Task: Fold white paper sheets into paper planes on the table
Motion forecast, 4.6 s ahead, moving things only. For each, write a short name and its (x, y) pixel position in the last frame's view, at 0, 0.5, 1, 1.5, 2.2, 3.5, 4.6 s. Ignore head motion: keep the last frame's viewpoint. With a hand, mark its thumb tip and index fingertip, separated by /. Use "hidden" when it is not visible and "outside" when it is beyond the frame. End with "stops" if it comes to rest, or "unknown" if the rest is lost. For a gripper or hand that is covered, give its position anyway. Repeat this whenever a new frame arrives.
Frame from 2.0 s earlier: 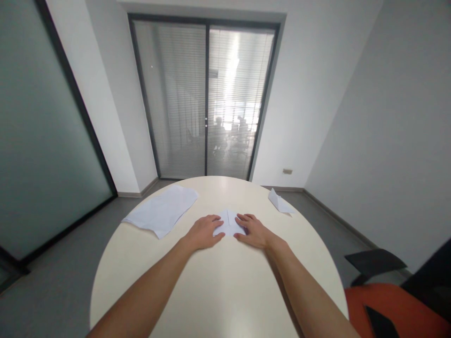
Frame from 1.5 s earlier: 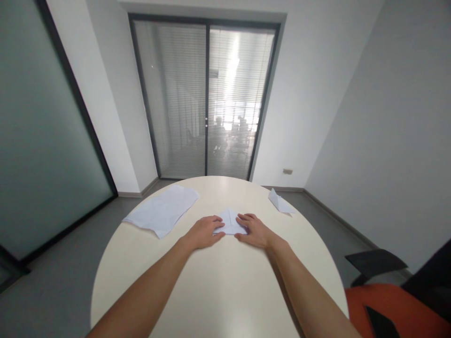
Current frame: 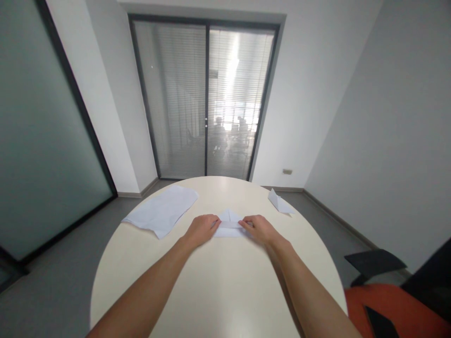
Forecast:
left hand: (219, 221)/(219, 225) (215, 221)/(220, 218) (218, 224)/(224, 224) (225, 229)/(224, 225) (229, 231)/(228, 220) (226, 231)/(231, 227) (229, 234)/(225, 227)
right hand: (240, 222)/(241, 229) (246, 222)/(238, 218) (241, 225)/(233, 224) (233, 227)/(236, 216) (234, 226)/(237, 215) (238, 227)/(234, 218) (239, 229)/(236, 227)

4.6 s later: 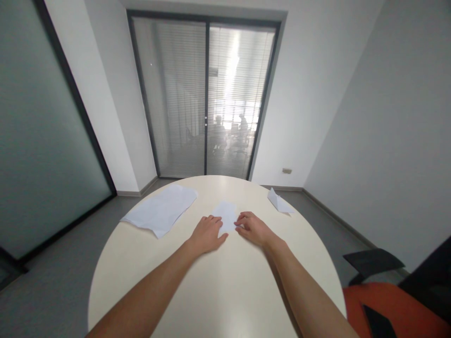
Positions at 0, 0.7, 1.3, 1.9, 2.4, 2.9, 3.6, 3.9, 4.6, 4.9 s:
folded white paper sheet: (226, 218) (228, 216) (230, 217) (231, 213) (230, 223) (231, 224) (231, 226) (231, 227) (233, 229) (227, 215)
left hand: (227, 234)/(224, 226) (223, 229)/(222, 229) (219, 225)/(222, 222) (212, 212)/(212, 209) (210, 220)/(208, 214) (218, 228)/(225, 224) (225, 231)/(228, 227) (225, 230)/(230, 230) (220, 232)/(230, 231) (219, 229)/(228, 226)
right hand: (238, 228)/(234, 227) (236, 224)/(234, 229) (241, 222)/(238, 221) (248, 212)/(251, 202) (246, 219)/(249, 207) (245, 221)/(243, 210) (237, 225)/(236, 214) (237, 221)/(234, 217) (238, 225)/(234, 219) (230, 233)/(226, 227)

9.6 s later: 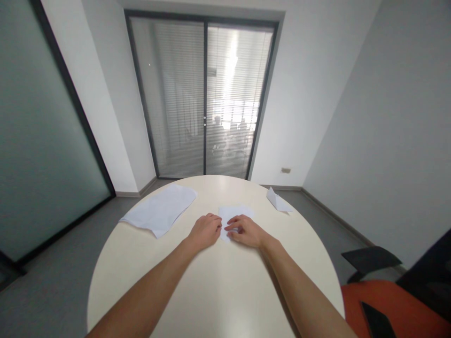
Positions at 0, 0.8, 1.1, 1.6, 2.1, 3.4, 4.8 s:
folded white paper sheet: (231, 216) (231, 216) (232, 216) (231, 225) (236, 224) (231, 222) (228, 219)
right hand: (230, 235)/(225, 231) (232, 239)/(225, 231) (231, 239)/(224, 232) (243, 223)/(239, 221) (254, 217)/(255, 215) (248, 220)/(242, 218) (240, 227)/(241, 228)

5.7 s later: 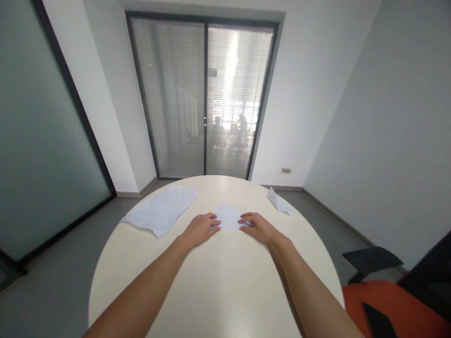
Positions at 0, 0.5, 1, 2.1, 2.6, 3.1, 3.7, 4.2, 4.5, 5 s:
left hand: (219, 227)/(221, 224) (219, 228)/(221, 223) (219, 227)/(221, 222) (214, 220)/(217, 220) (211, 220)/(218, 213) (216, 222)/(222, 224) (215, 227)/(222, 225) (219, 224)/(222, 224) stops
right hand: (241, 228)/(238, 223) (239, 228)/(237, 222) (240, 226)/(237, 223) (249, 221)/(245, 219) (250, 216)/(246, 214) (250, 218)/(245, 213) (225, 228)/(227, 217) (236, 224)/(241, 213) (237, 224)/(240, 214) (245, 220)/(244, 223)

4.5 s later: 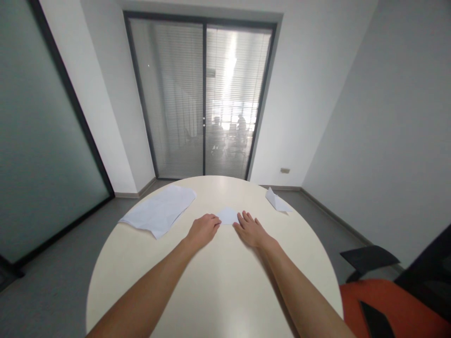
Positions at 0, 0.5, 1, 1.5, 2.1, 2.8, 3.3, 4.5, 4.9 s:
left hand: (219, 225)/(222, 224) (217, 223)/(219, 225) (217, 224)/(219, 225) (215, 223)/(216, 219) (214, 223)/(217, 216) (212, 222)/(216, 216) (211, 220)/(213, 213) (208, 222)/(216, 223) (212, 225)/(218, 226)
right hand: (235, 224)/(239, 214) (243, 220)/(243, 223) (246, 219)/(246, 219) (245, 220)/(245, 219) (245, 220)/(245, 219) (245, 221)/(245, 219) (246, 220)/(246, 221) (249, 220)/(249, 220) (225, 231)/(222, 218)

